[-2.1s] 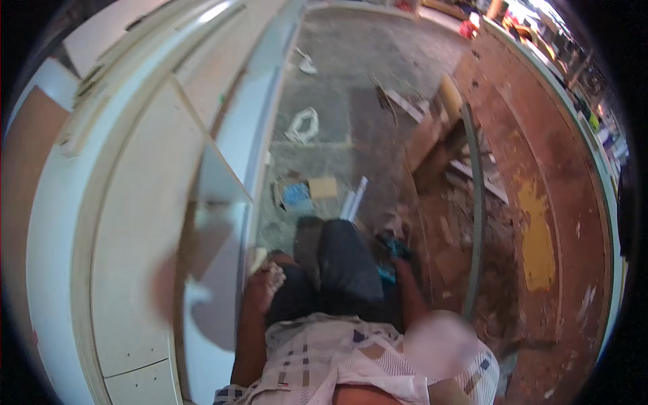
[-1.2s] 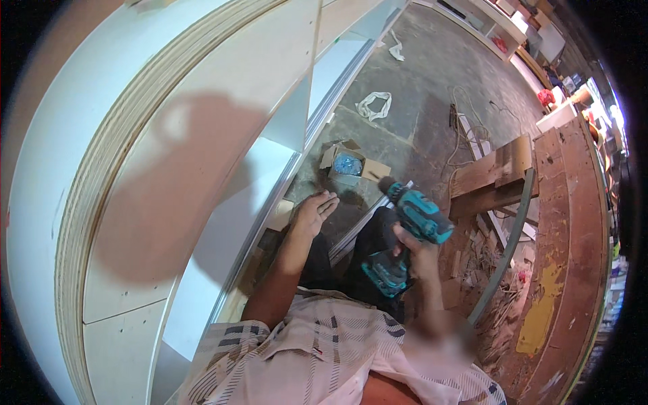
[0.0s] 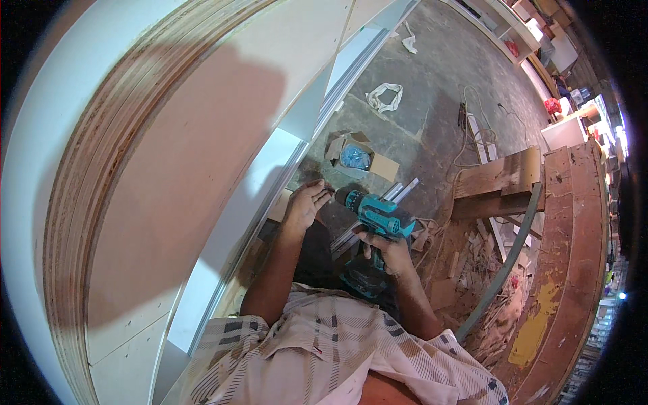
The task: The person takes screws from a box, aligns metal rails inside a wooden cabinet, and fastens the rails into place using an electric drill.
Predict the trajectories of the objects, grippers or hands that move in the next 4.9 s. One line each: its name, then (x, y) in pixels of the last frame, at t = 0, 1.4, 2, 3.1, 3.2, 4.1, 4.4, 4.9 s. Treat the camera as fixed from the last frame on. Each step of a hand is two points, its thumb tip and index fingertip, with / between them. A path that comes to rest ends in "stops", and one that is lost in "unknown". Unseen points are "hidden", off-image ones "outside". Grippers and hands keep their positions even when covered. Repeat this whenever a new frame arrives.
teal cordless drill: (377, 223) (399, 226) (389, 221) (323, 132) (324, 132) (306, 131) (300, 136) (295, 140)
small dark screw: (325, 186) (353, 179) (342, 178) hidden hidden hidden hidden hidden
left hand: (320, 181)/(322, 179) (288, 174)/(282, 168) (288, 174)/(283, 167) (291, 178)/(284, 168) (292, 178)/(285, 168) (293, 182)/(283, 168) (296, 181)/(285, 168) (287, 180)/(281, 168)
right hand: (364, 234)/(364, 220) (386, 234)/(390, 221) (374, 230)/(376, 219) (318, 140)/(317, 140) (318, 140)/(317, 141) (306, 141)/(309, 143) (309, 140)/(310, 140) (301, 139)/(301, 139)

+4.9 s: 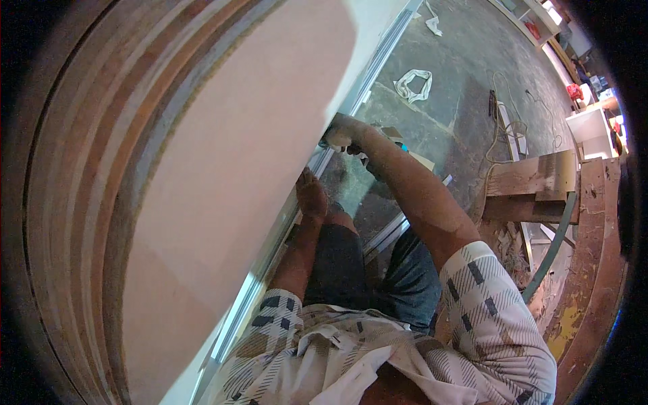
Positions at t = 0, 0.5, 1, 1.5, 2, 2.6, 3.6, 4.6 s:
teal cordless drill: (326, 140) (327, 142) (333, 134) (317, 132) (471, 220) (478, 288) (475, 267) (477, 270)
left hand: (317, 180)/(311, 168) (320, 180)/(313, 168) (320, 178)/(314, 169) (308, 181)/(299, 167) (339, 166)/(333, 161) (387, 155)/(386, 156) stops
right hand: (332, 139)/(332, 138) (335, 140)/(333, 141) (336, 142)/(335, 138) (335, 144)/(331, 138) (461, 224)/(456, 218) (477, 294)/(465, 285) (472, 275)/(463, 267) (472, 279)/(462, 270)

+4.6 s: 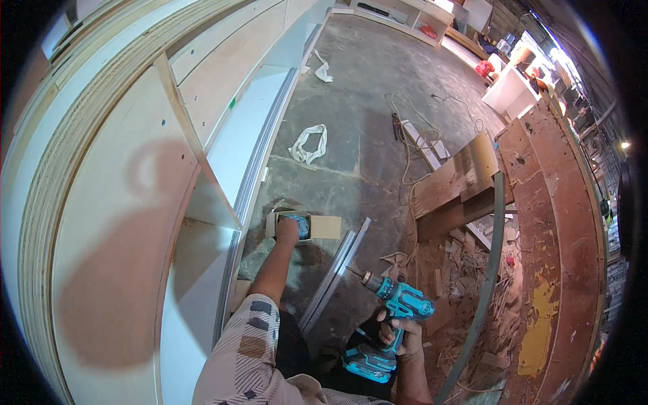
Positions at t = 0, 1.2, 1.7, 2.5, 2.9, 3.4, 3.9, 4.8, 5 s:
teal cordless drill: (401, 307) (398, 304) (363, 306) (275, 372) (266, 393) (240, 404) outside stops
left hand: (292, 228)/(291, 226) (291, 221)/(288, 221) (269, 270)/(271, 263) outside/(199, 402) outside outside outside stops
right hand: (397, 318)/(385, 313) (392, 314)/(380, 308) (355, 323)/(348, 312) (297, 386)/(271, 376) (282, 404)/(260, 396) outside/(236, 404) outside stops

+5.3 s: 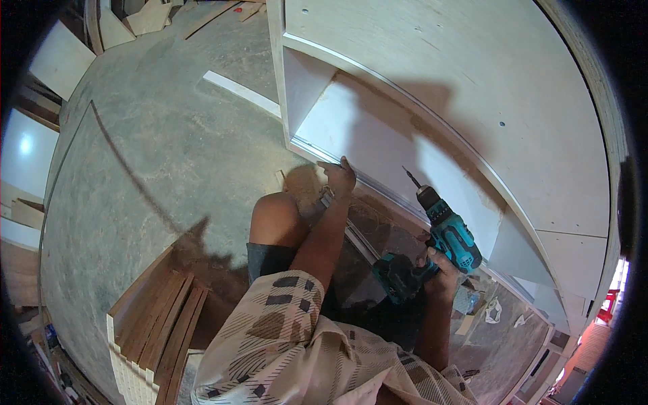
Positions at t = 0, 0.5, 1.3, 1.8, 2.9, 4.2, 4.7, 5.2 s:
teal cordless drill: (450, 239) (443, 234) (408, 187) (349, 127) (336, 125) (321, 125) (327, 129) (332, 147)
small dark screw: (404, 168) (395, 165) (344, 155) (307, 140) (304, 142) hidden hidden hidden
left hand: (344, 154)/(314, 161) (344, 153)/(312, 160) (346, 154)/(316, 159) (348, 156)/(318, 162) (350, 157)/(319, 163) (346, 160)/(327, 168) stops
right hand: (431, 250)/(436, 233) (427, 245)/(430, 226) (393, 198)/(392, 186) (343, 148)/(344, 141) (335, 144)/(339, 142) (337, 147)/(337, 144) (340, 143)/(344, 144) (338, 160)/(340, 149)

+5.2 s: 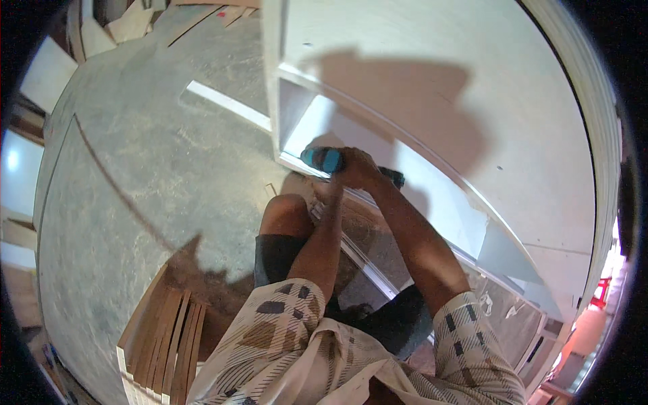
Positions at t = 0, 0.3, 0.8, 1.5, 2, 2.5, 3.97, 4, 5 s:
teal cordless drill: (328, 160) (432, 224) (469, 314) (441, 388) (427, 402) (434, 397) (454, 264) (453, 266) (439, 222)
small dark screw: hidden hidden hidden hidden hidden hidden (414, 223) (414, 224) (404, 205)
left hand: (334, 166)/(320, 174) (314, 156)/(305, 159) (403, 208)/(400, 209) (459, 287)/(459, 287) (454, 289)/(452, 288) (455, 288)/(457, 286) (412, 213)/(416, 218) (412, 215)/(416, 220) (403, 204)/(409, 202)
right hand: (335, 174)/(336, 161) (410, 220)/(410, 209) (469, 312)/(474, 300) (442, 385)/(444, 378) (428, 401)/(429, 393) (433, 395)/(435, 387) (443, 272)/(443, 263) (442, 272)/(441, 263) (433, 235)/(436, 227)

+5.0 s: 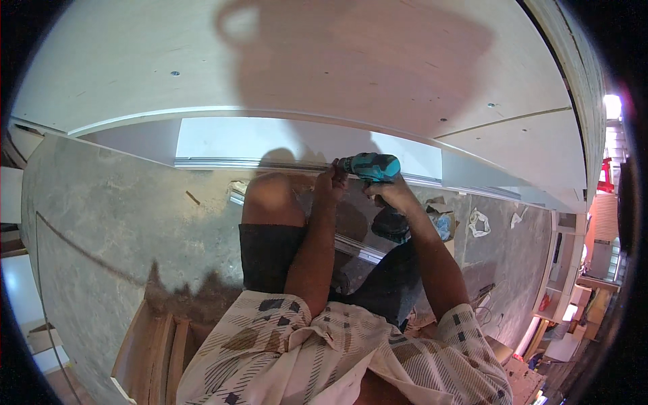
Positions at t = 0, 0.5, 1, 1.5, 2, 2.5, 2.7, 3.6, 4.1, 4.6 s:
teal cordless drill: (374, 170) (372, 166) (356, 156) (360, 157) (355, 156) (359, 164) (312, 145) (408, 326) (381, 316) hidden
long aluminium rail: (351, 243) (351, 243) (351, 243) (351, 243) (351, 243) (351, 243) (351, 243) (325, 240) (344, 221) (395, 229)
left hand: (334, 162)/(341, 158) (336, 163)/(341, 159) (313, 163)/(319, 170) (314, 159)/(316, 172) (315, 160)/(318, 176) (332, 165)/(334, 179) (286, 153)/(285, 159) (325, 239)/(329, 227) (356, 225)/(353, 218) (394, 221)/(409, 219)
right hand: (370, 187)/(373, 176) (365, 182)/(368, 172) (360, 174)/(362, 173) (361, 174)/(365, 172) (360, 175)/(363, 168) (371, 179)/(375, 176) (339, 167)/(340, 160) (408, 322)/(408, 317) (376, 310)/(369, 309) (459, 279)/(454, 269)

